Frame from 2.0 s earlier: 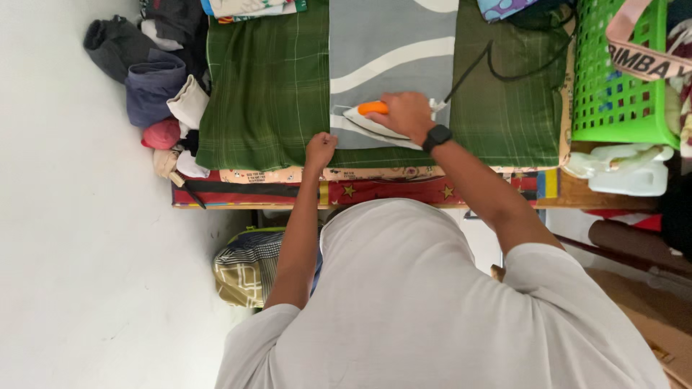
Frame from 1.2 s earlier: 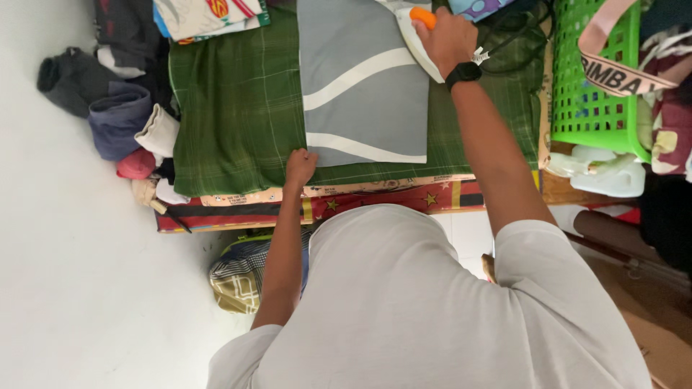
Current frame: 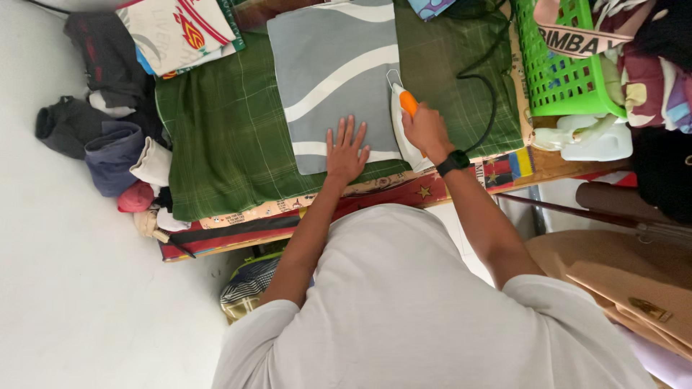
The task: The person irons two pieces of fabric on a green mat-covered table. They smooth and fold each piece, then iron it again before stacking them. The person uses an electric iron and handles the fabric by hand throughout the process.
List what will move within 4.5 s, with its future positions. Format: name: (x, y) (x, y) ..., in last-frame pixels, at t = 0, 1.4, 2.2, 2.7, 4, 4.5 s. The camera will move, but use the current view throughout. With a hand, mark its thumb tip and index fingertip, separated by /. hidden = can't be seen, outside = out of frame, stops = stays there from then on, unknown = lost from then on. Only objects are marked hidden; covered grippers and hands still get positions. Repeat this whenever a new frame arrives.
white and orange electric iron: (411, 124) (491, 108) (507, 104) stops
gray fabric with white stripes: (337, 86) (337, 86) (349, 87) (376, 97) (368, 104) (408, 93)
left hand: (367, 148)/(363, 123) (304, 179)/(305, 161) (306, 161)/(305, 154) (255, 97)/(260, 92) (376, 76)/(356, 56) (361, 124)/(361, 108)
right hand: (403, 112)/(419, 114) (491, 98)/(515, 95) (415, 147)/(413, 141) (499, 66)/(488, 80) (382, 64)/(391, 60) (458, 45)/(455, 41)

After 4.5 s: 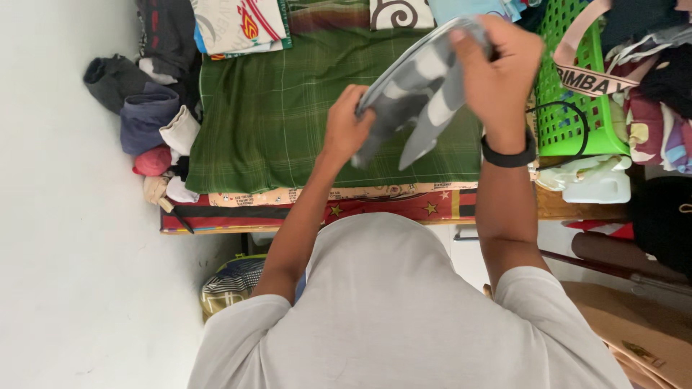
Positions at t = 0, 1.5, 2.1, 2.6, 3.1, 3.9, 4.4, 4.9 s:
gray fabric with white stripes: (416, 92) (374, 131) (364, 132) (364, 134) (368, 130) (381, 116) (392, 74) (385, 101)
left hand: (370, 109)/(372, 95) (287, 61)/(284, 74) (290, 70)/(288, 70) (297, 83)/(285, 76) (308, 158)/(296, 162) (292, 120)/(298, 122) (288, 99)/(293, 99) (314, 145)/(310, 153)
right hand: (461, 33)/(459, 31) (463, 73)/(460, 86) (433, 86)/(438, 89) (433, 91)/(441, 95) (432, 150)/(445, 146) (474, 119)/(467, 121) (500, 86)/(497, 86) (488, 128)/(490, 128)

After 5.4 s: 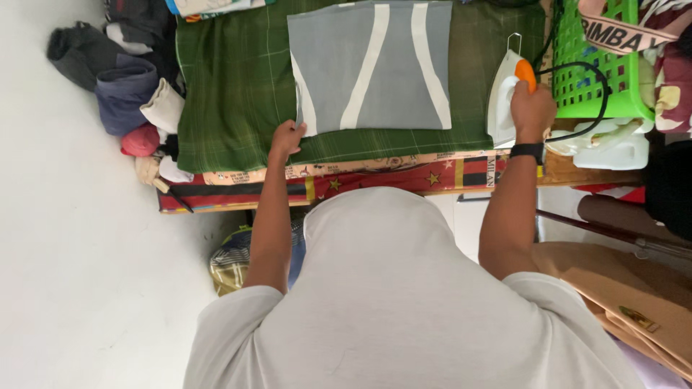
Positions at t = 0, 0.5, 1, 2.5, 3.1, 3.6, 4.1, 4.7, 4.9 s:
white and orange electric iron: (512, 97) (451, 86) (324, 99) (496, 84) stops
gray fabric with white stripes: (372, 68) (364, 71) (364, 69) (365, 72) (385, 82) (382, 86) (338, 17) (359, 107) (359, 95)
left hand: (305, 124)/(299, 132) (301, 126)/(293, 128) (298, 126)/(291, 128) (301, 116)/(303, 122) (349, 120)/(326, 84) (289, 104)/(290, 87) (243, 14)/(234, 2) (308, 167)/(309, 156) (306, 134)/(303, 126)
right hand: (521, 84)/(527, 92) (450, 74)/(458, 77) (316, 95)/(326, 86) (430, 85)/(450, 63) (348, 102)/(347, 98) (416, 51)/(411, 51) unknown

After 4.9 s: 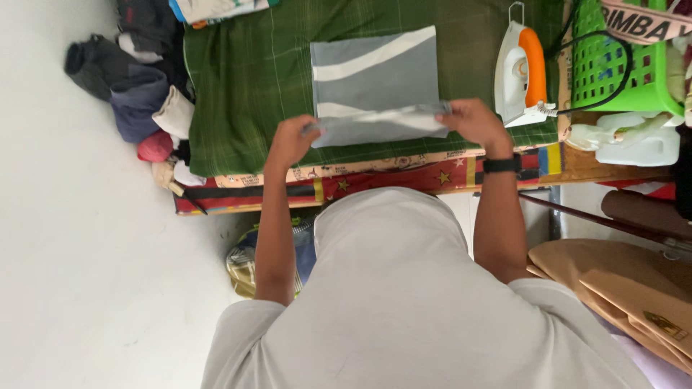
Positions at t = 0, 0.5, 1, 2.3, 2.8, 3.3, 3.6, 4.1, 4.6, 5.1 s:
gray fabric with white stripes: (376, 91) (378, 77) (372, 70) (287, 71) (239, 29) (288, 58) (287, 68) (346, 109) (354, 73) (354, 102)
left hand: (322, 132)/(318, 124) (324, 42)/(305, 35) (327, 94)/(311, 93) (209, 83)/(214, 88) (152, 33)/(152, 37) (236, 87)/(226, 88) (317, 129)/(296, 95) (318, 120)/(326, 100) (314, 54)/(322, 34) (328, 151)/(339, 137)
right hand: (438, 118)/(435, 115) (429, 40)/(439, 46) (424, 86)/(437, 87) (364, 39)/(361, 40) outside/(312, 0) (348, 74)/(346, 76) (342, 102)/(340, 106) (351, 116)/(371, 77) (399, 57)/(402, 44) (400, 134)/(393, 125)

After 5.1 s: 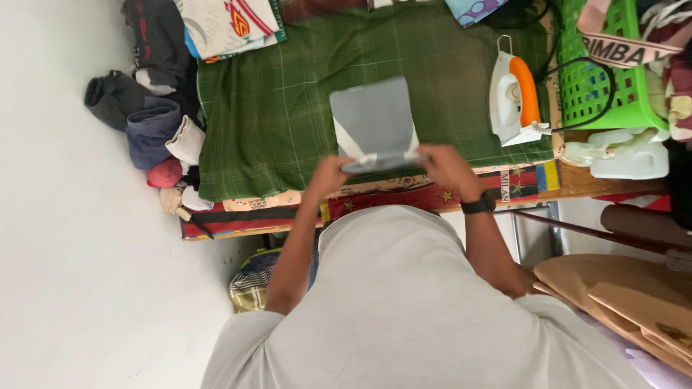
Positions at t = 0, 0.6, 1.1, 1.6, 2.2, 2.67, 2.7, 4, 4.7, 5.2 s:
gray fabric with white stripes: (375, 128) (375, 123) (376, 129) (373, 124) (371, 118) (364, 123) (362, 123) (221, 4) stops
left hand: (349, 173)/(360, 160) (347, 112)/(342, 120) (346, 129)/(337, 135) (343, 131)/(339, 131) (342, 135)/(329, 133) (328, 139)/(326, 141) (324, 138)/(322, 140) (243, 109)/(249, 107) (375, 104)/(381, 104) (425, 98)/(431, 99)
right hand: (420, 157)/(413, 149) (404, 99)/(410, 100) (410, 107)/(419, 110) (401, 123)/(409, 120) (400, 116)/(415, 114) (389, 124)/(392, 125) (384, 125)/(387, 125) (324, 92)/(333, 83) (483, 106)/(480, 106) outside

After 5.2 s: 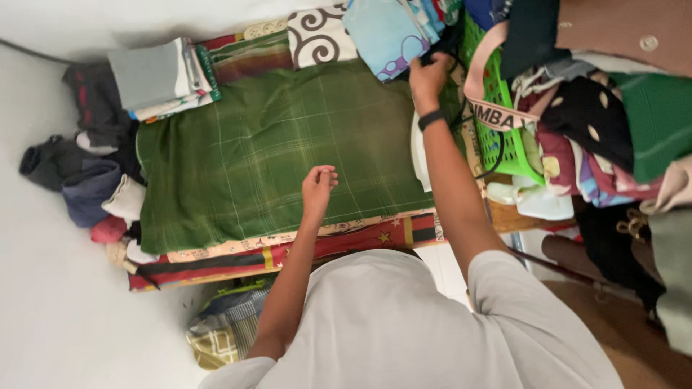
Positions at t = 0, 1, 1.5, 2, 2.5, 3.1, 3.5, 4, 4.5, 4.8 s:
light blue and purple patterned fabric: (386, 37) (298, 170) (274, 198) (236, 233) (246, 172) (232, 197) (248, 210) (248, 191) (254, 199) (242, 170)
left hand: (326, 170)/(333, 169) (275, 209)/(286, 204) (227, 235)/(232, 232) (125, 260)/(121, 254) (53, 231)/(42, 224) (149, 196)/(133, 210) (171, 218)/(184, 208) (146, 206)/(163, 205) (153, 232)/(131, 221) (85, 204)/(82, 194)
right hand: (414, 56)/(431, 53) (285, 226)/(285, 217) (238, 263)/(236, 254) (263, 225)/(252, 217) (298, 197)/(288, 191) (219, 223)/(217, 213) (165, 257)/(175, 224) (192, 216)/(191, 210) (228, 210)/(204, 205) (284, 204)/(249, 185)

